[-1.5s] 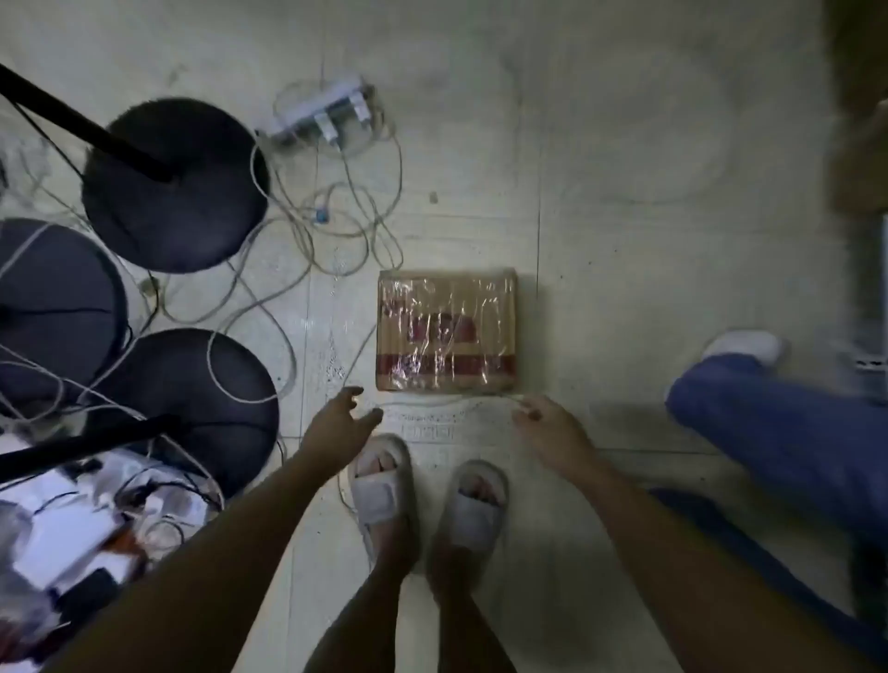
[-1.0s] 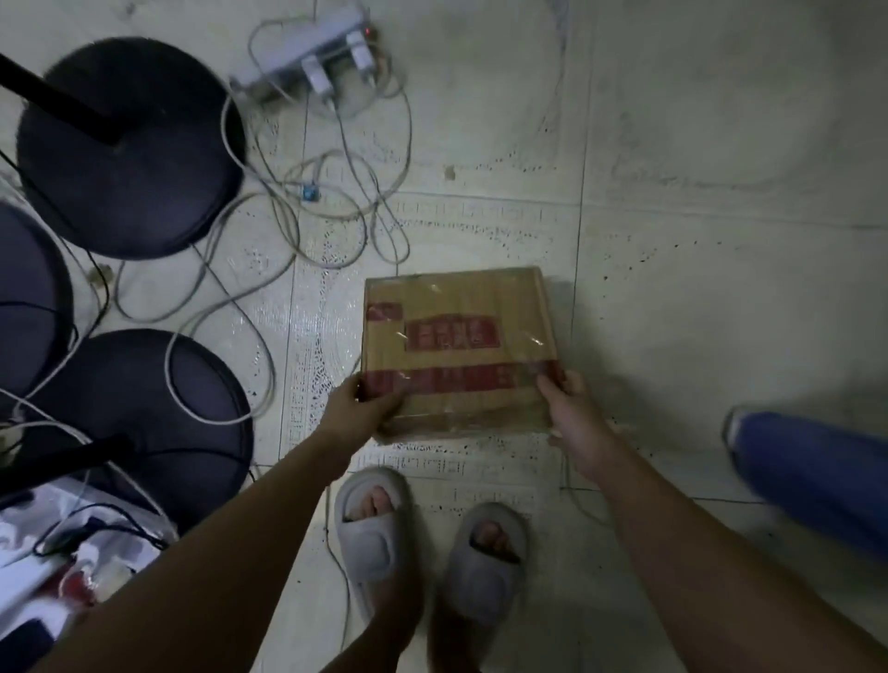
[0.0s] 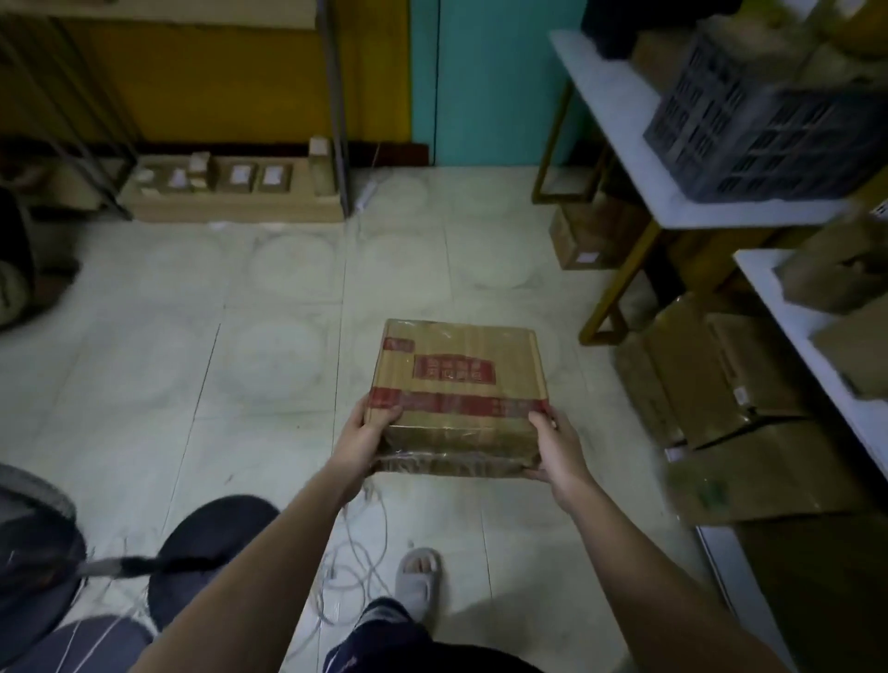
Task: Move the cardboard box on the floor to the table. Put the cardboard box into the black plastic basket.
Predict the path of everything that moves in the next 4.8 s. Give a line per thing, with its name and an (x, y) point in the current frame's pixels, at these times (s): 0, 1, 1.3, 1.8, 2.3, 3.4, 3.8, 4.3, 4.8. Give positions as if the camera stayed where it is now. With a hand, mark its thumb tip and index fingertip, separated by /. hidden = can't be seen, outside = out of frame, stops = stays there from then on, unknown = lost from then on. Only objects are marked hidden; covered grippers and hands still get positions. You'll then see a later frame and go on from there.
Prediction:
cardboard box with red stripe: (459, 393) (505, 50) (498, 15) outside outside (620, 35) (626, 41) (623, 28) (623, 31)
left hand: (403, 406)/(393, 394) (458, 25)/(441, 26) outside outside outside (608, 24)/(619, 26) (612, 41)/(625, 34) (597, 35)/(614, 27) (593, 33)/(612, 29)
right hand: (533, 409)/(532, 403) (568, 44)/(569, 57) (554, 2)/(555, 13) outside outside (628, 56)/(626, 72) (634, 56)/(635, 74) (640, 36)/(636, 54) (637, 46)/(621, 61)

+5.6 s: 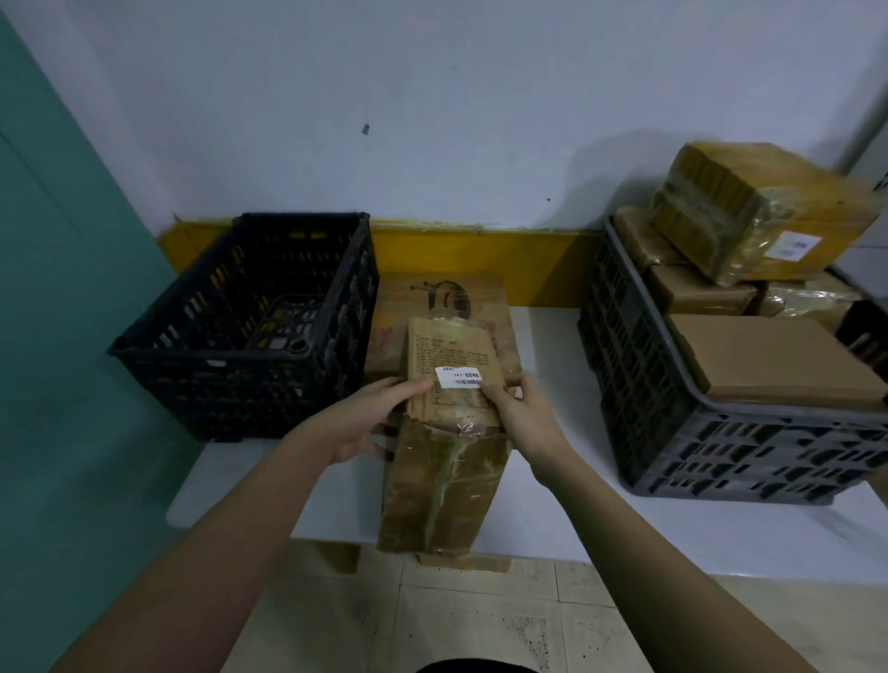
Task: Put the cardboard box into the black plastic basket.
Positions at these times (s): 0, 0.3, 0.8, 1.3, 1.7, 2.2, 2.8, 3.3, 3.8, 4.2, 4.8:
cardboard box with red stripe: (447, 430) (448, 384) (455, 221) (447, 251) (468, 244) (415, 215) (437, 274) (406, 246) (305, 211) (263, 252) (279, 305)
left hand: (434, 383)/(432, 389) (429, 337)/(425, 328) (458, 210)/(367, 188) (362, 234)/(361, 238) (310, 201)/(292, 210) (401, 257)/(338, 236) (380, 238)/(355, 215) (331, 253)/(321, 220) (167, 235)/(171, 235) (180, 290)/(169, 268) (202, 310)/(189, 272)
right hand: (480, 373)/(490, 379) (484, 319)/(490, 322) (421, 281)/(445, 215) (524, 246)/(567, 224) (541, 284)/(538, 294) (482, 272)/(513, 279) (498, 268)/(517, 251) (444, 254)/(487, 226) (338, 194)/(376, 189) (288, 228)/(322, 227) (302, 293)/(328, 285)

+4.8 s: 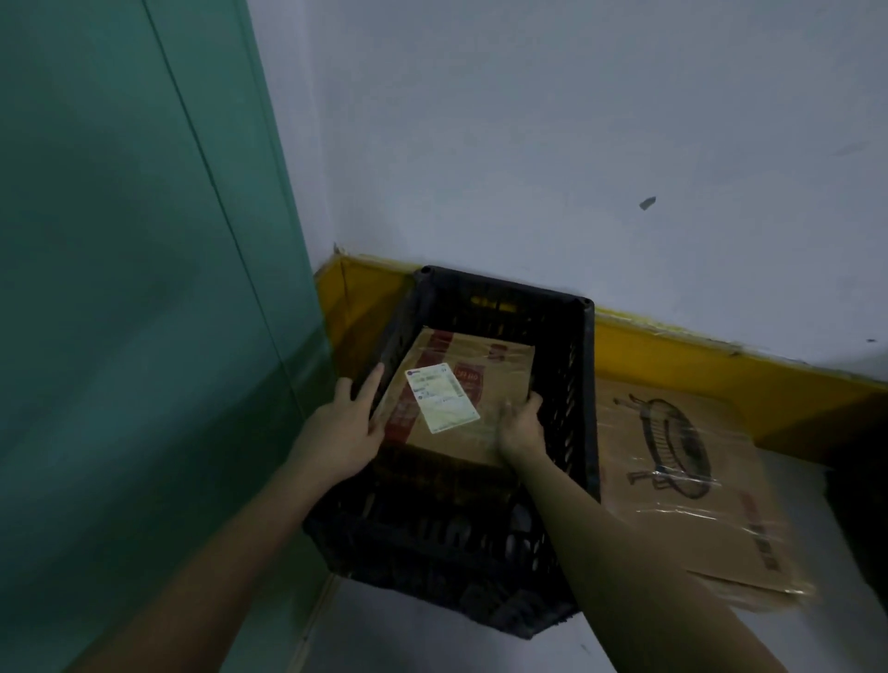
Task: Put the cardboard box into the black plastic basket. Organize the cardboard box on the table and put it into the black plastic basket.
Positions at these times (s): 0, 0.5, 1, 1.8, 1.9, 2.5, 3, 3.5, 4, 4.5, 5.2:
flat cardboard box with grill drawing: (687, 486) (687, 486) (687, 486) (687, 486) (687, 486) (687, 486) (687, 486) (688, 491) (696, 531) (730, 591) (873, 590)
left hand: (387, 417)/(378, 358) (371, 421)/(381, 359) (360, 428)/(390, 359) (400, 412)/(368, 352) (412, 396)/(386, 348) (627, 341)/(585, 324) (763, 415)/(701, 387) (665, 551)/(631, 498) (669, 611)/(638, 554) outside/(663, 615) outside/(834, 479)
right hand: (506, 403)/(533, 392) (425, 490)/(437, 409) (440, 438)/(437, 382) (453, 400)/(463, 385) (470, 393)/(482, 395) (717, 369)/(710, 366) (880, 436)/(863, 427) (808, 549)/(804, 543) (821, 612)/(814, 620) outside outside

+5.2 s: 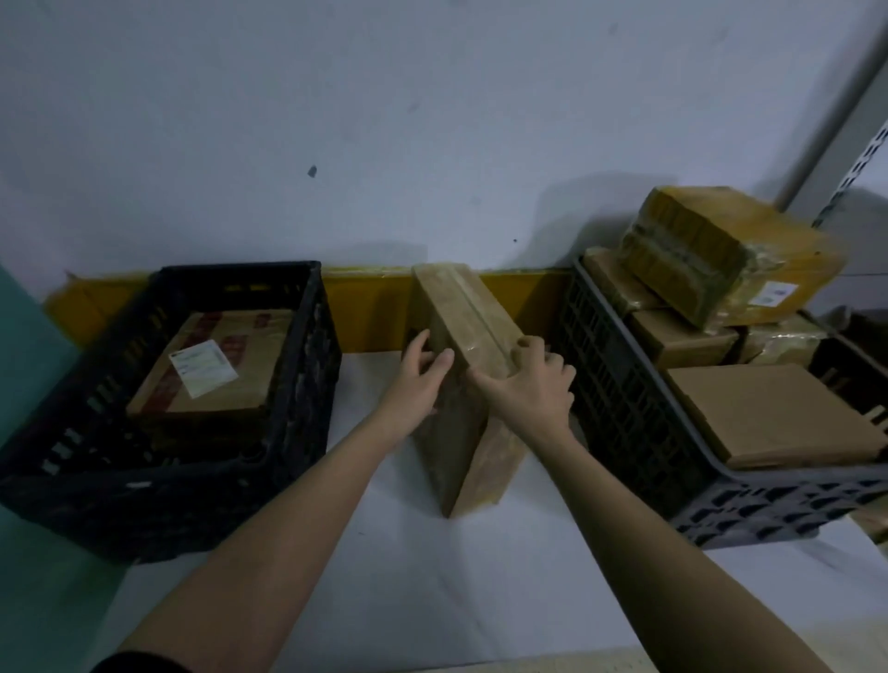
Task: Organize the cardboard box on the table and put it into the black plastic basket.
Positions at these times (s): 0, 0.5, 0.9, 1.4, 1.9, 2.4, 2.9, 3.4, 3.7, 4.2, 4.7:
flat cardboard box with grill drawing: (469, 393) (434, 393) (397, 402) (400, 392) (417, 293) (423, 295) (286, 244) (81, 289) (120, 340) (232, 363) (226, 361)
left hand: (449, 348)/(427, 329) (410, 370)/(386, 345) (417, 348)/(344, 351) (388, 357)/(330, 334) (304, 283)/(288, 243) (340, 307)/(307, 256) (179, 269)/(139, 210) outside outside (5, 354)/(8, 320) (27, 352)/(1, 307)
right hand: (467, 365)/(519, 342) (433, 376)/(463, 369) (388, 399)/(426, 357) (426, 379)/(423, 385) (513, 335)/(504, 340) (516, 329)/(517, 335) (468, 332)/(455, 345) (290, 380)/(310, 374) (264, 388)/(290, 388) (279, 390)/(279, 399) (281, 391)/(278, 402)

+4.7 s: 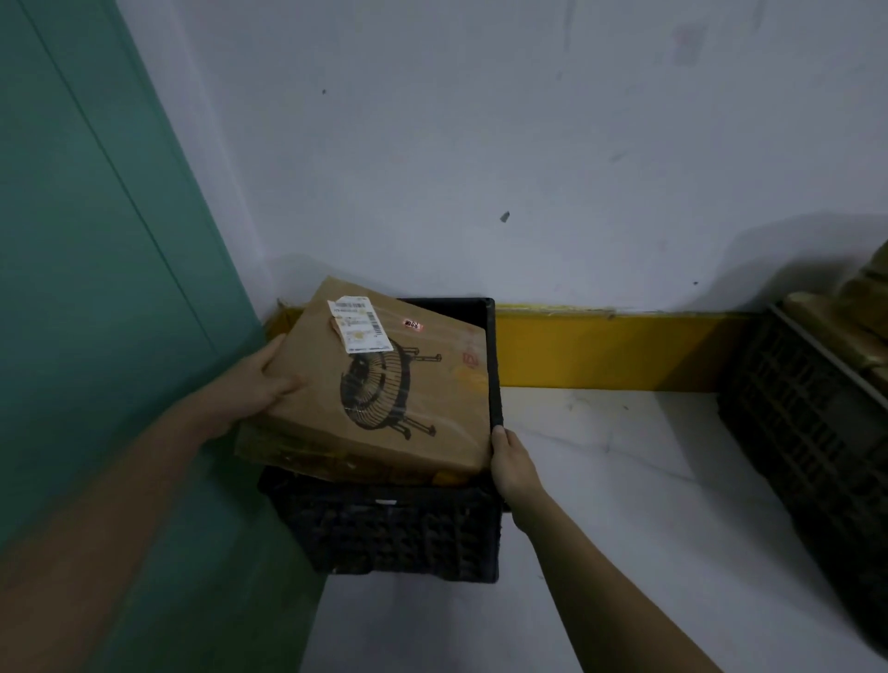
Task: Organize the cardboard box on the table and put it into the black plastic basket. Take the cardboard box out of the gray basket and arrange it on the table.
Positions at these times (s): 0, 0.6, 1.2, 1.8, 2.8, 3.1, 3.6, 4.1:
yellow taped box: (870, 291) (870, 291) (870, 291) (870, 291) (882, 336) (867, 257) (694, 243) (622, 340)
left hand: (310, 372)/(283, 332) (314, 371)/(301, 326) (582, 389)/(540, 381) outside outside outside (874, 217)/(792, 201) (743, 316)/(687, 293)
right hand: (498, 424)/(485, 433) (496, 422)/(487, 438) (663, 378)/(656, 379) outside outside outside outside (836, 346)/(845, 313)

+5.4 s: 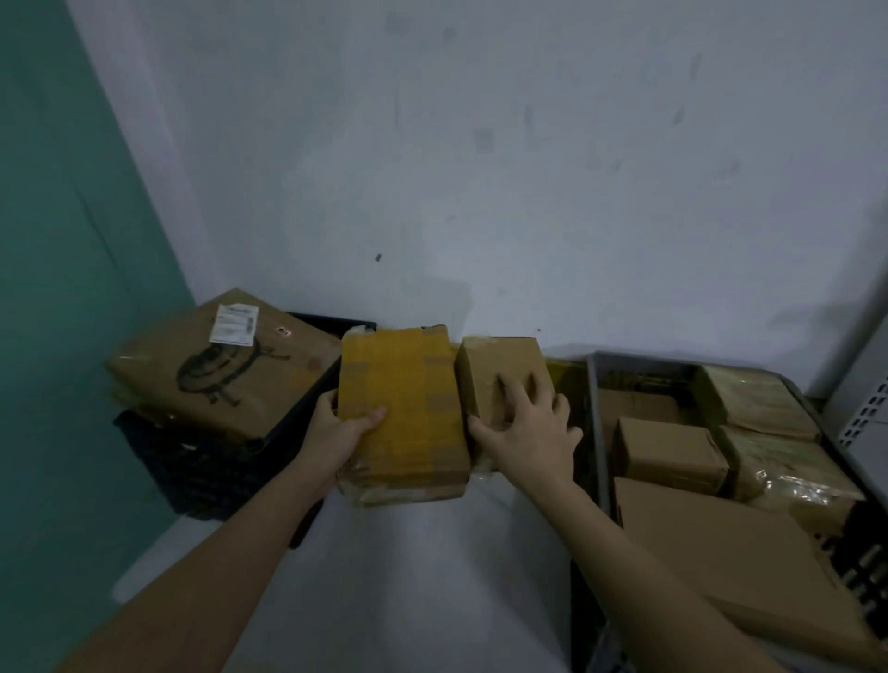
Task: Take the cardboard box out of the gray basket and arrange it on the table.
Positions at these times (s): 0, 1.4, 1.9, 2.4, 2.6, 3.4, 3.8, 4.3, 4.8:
small brown cardboard box: (502, 389) (457, 449) (456, 417) (457, 414) (455, 417) (456, 428) stops
left hand: (388, 405)/(349, 388) (419, 486)/(420, 428) (416, 457)/(419, 404) (420, 447)/(421, 404) (417, 418)/(422, 406) (448, 352)/(447, 357) (532, 365)/(533, 358) (664, 442)/(660, 405) (676, 476)/(667, 418)
right hand: (467, 414)/(503, 372) (437, 456)/(453, 439) (436, 423)/(453, 408) (437, 421)/(453, 407) (437, 417)/(455, 407) (470, 373)/(476, 387) (564, 385)/(567, 398) (714, 418)/(727, 414) (769, 492)/(769, 437)

